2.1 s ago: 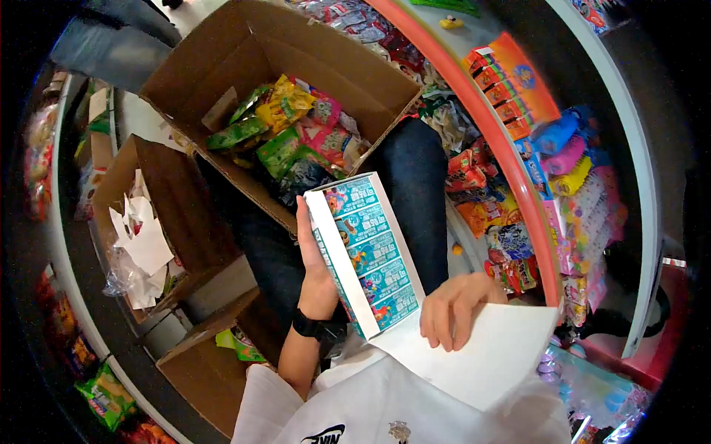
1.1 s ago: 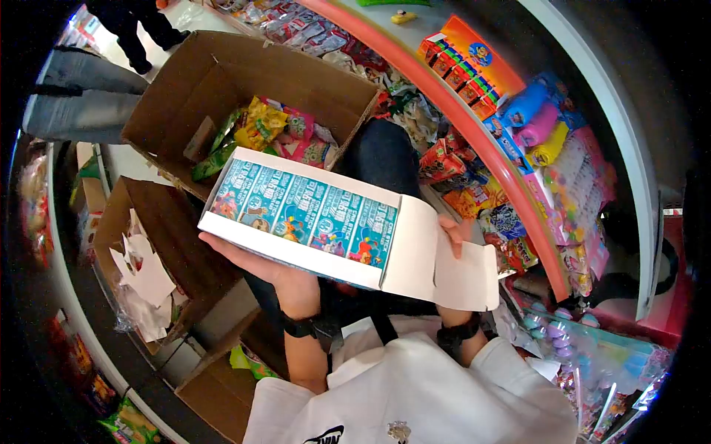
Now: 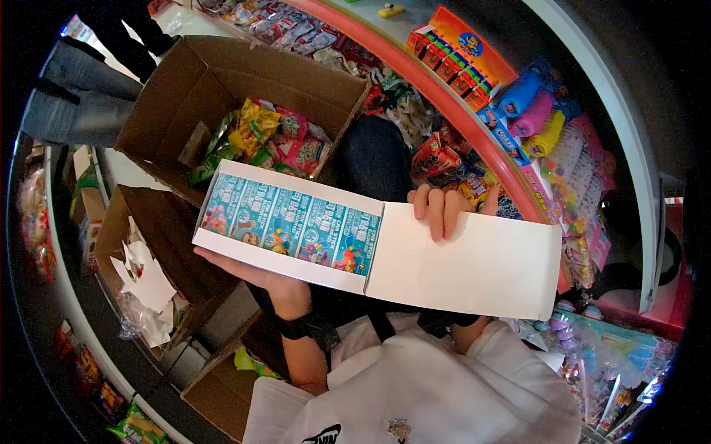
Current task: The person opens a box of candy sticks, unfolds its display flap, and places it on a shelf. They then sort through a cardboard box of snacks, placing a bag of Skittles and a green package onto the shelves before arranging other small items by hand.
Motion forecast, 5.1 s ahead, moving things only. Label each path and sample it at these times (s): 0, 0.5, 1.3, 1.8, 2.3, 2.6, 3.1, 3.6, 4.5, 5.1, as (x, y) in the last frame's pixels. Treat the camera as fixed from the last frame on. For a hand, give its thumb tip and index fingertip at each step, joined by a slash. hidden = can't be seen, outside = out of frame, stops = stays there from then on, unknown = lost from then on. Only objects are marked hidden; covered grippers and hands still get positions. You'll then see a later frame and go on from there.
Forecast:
teal candy display box: (291, 228) (281, 232) (279, 234) (266, 231) (263, 236) (271, 228) (268, 231) (262, 236) stops
left hand: (213, 256)/(206, 214) (223, 253)/(194, 229) (221, 254)/(188, 237) (192, 268)/(175, 244) (175, 271)/(184, 226) (182, 267)/(201, 203) (182, 282)/(186, 225) (235, 256)/(174, 255) (169, 273)/(196, 191) (171, 266)/(192, 206)
right hand: (497, 186)/(455, 234) (487, 178)/(447, 236) (520, 195)/(458, 236) (450, 192)/(414, 202) (392, 248)/(372, 198) (362, 230)/(348, 172) (354, 241)/(344, 195) (351, 256)/(357, 246) (354, 255)/(358, 247) (347, 244)/(359, 251)

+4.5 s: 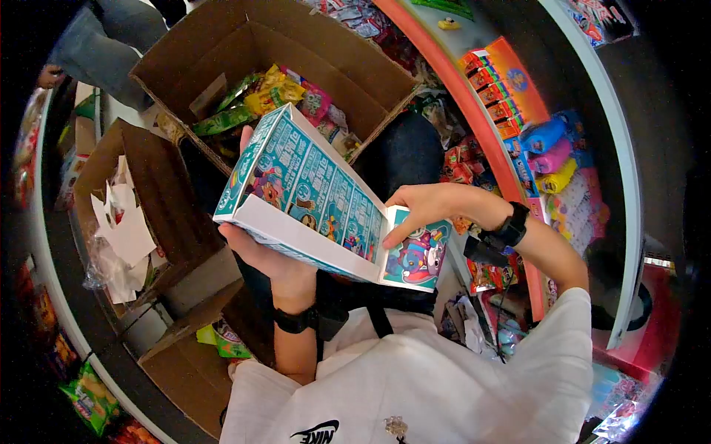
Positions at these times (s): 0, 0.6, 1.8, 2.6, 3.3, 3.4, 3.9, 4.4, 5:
teal candy display box: (309, 200) (309, 204) (315, 200) (325, 202) (315, 180) (333, 178) (439, 193) (439, 196) (430, 195)
left hand: (198, 226)/(246, 136) (194, 218)/(233, 152) unknown
right hand: (387, 245)/(384, 238) (388, 232)/(388, 242) (398, 242)/(398, 234) (400, 258)/(392, 242) (508, 219)/(504, 210) (472, 226)/(464, 203) (509, 176)/(511, 161) (504, 173)/(503, 166) (475, 167)/(488, 160)

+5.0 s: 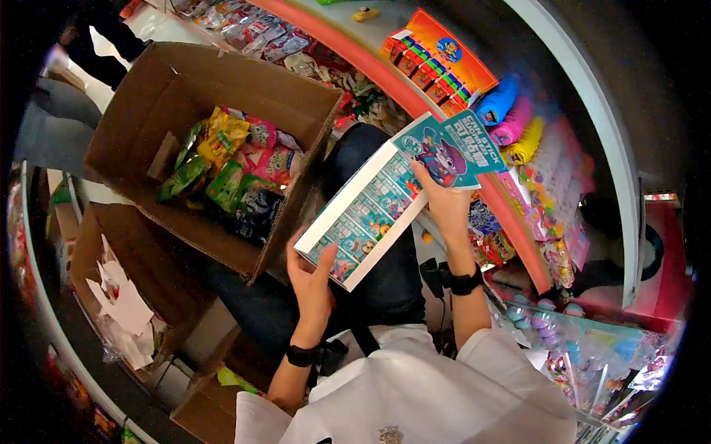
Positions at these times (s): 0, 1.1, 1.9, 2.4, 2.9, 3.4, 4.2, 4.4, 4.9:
teal candy display box: (369, 212) (386, 207) (388, 210) (394, 213) (392, 217) (392, 219) (392, 221) (395, 220) (398, 219)
small teal candy stick pack: hidden (387, 196) (390, 197) (395, 200) (394, 203) (388, 205) (405, 292) hidden hidden
left hand: (326, 245)/(306, 229) (346, 221)/(336, 231) (343, 222)/(336, 236) (344, 218)/(341, 233) (351, 229)/(350, 242) (351, 229)/(349, 246) (348, 229)/(342, 249) (351, 228)/(346, 248) (352, 228)/(349, 247)
right hand: (414, 166)/(429, 152) (411, 197)/(428, 211) (432, 199)/(426, 207) (431, 207)/(439, 194) (413, 208)/(430, 193) (414, 229)/(422, 219) (421, 280)/(418, 255) (436, 209)/(457, 171) (392, 228)/(408, 185)

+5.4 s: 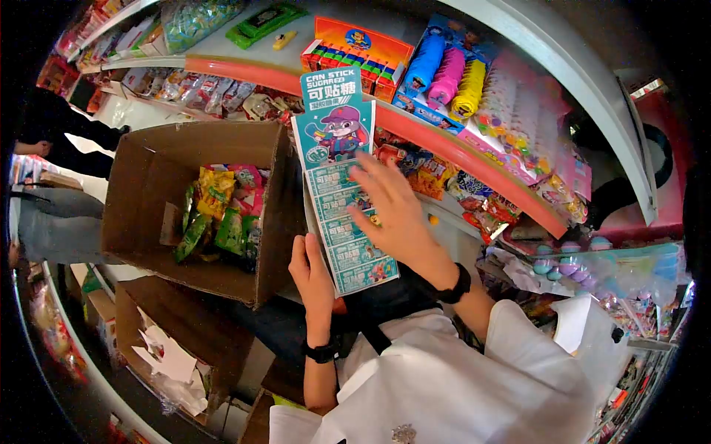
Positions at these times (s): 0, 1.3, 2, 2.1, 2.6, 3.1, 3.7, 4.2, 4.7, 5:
teal candy display box: (347, 213) (269, 74) (306, 13) (309, 17) (320, 28) (316, 33) (294, 32) stops
left hand: (311, 235)/(318, 247) (211, 268)/(225, 246) (227, 269)/(235, 256) (226, 269)/(234, 257) (221, 269)/(233, 259) (222, 270)/(232, 259) (241, 272)/(234, 264) (196, 284)/(190, 280) (181, 279)/(180, 276) (181, 279)/(180, 276)
right hand: (354, 209)/(360, 167) (291, 51)/(293, 61) outside outside (336, 5)/(342, 9) (331, 23)/(332, 26) (267, 70)/(287, 56) (181, 146)/(188, 128) (265, 238)/(264, 220) (264, 250)/(264, 235)

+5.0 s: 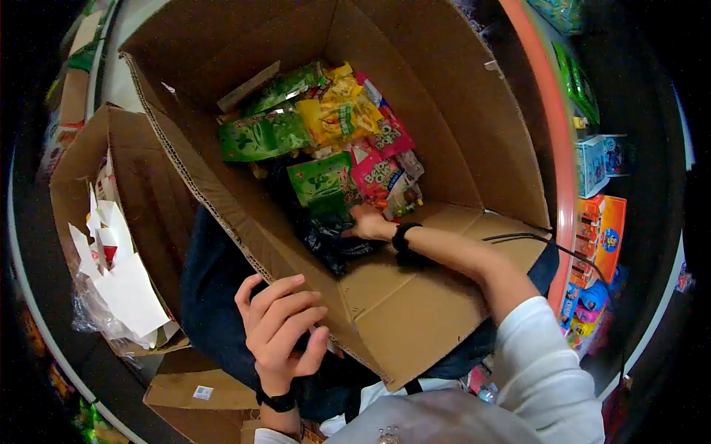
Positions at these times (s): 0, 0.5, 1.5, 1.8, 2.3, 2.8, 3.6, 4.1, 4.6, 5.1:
red strip of Skittles packets: hidden (364, 226) (364, 226) (381, 226) hidden outside hidden hidden hidden hidden
dark blue snack bag: (337, 235) (294, 122) stops
green snack bag: (322, 181) (329, 110) stops
pink snack bag: (377, 175) (377, 175) (371, 176) (377, 181) (387, 190) (387, 190) hidden hidden hidden hidden
left hand: (326, 324)/(320, 311) (333, 333)/(323, 317) (337, 329)/(325, 312) (331, 326)/(324, 317) (388, 443)/(418, 382) (538, 414)/(553, 371) (543, 439)/(556, 417) (576, 437)/(582, 426) outside outside
right hand: (343, 236)/(352, 215) (346, 115)/(345, 116) (389, 203)/(388, 199) (385, 160)/(387, 157) (569, 312)/(567, 284) (484, 435)/(496, 424) (566, 426)/(569, 418) (563, 442)/(564, 436) outside outside

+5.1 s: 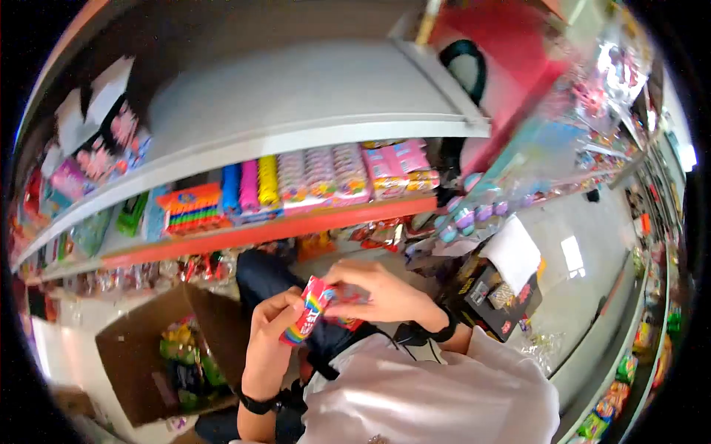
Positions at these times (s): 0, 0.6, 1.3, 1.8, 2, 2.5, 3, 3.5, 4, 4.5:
red strip of Skittles packets: (319, 310) (379, 271) (313, 327) (281, 318) (288, 311) (372, 271) (381, 261) (423, 99) (414, 111) (418, 115)
left hand: (301, 305)/(306, 316) (353, 256)/(358, 261) (296, 314)/(301, 310) (307, 330)/(288, 309) (315, 328)/(294, 301) (382, 305)/(383, 282) (389, 255)/(385, 237) (410, 54)/(389, 47) (370, 125)/(363, 110) (340, 228)/(337, 222)
right hand: (331, 313)/(329, 288) (376, 260)/(377, 245) (315, 314)/(308, 304) (290, 306)/(287, 293) (301, 304)/(299, 293) (380, 216)/(374, 213) (406, 274)/(392, 260) (439, 83)/(445, 67) (437, 104)/(441, 100) (436, 170)/(438, 176)

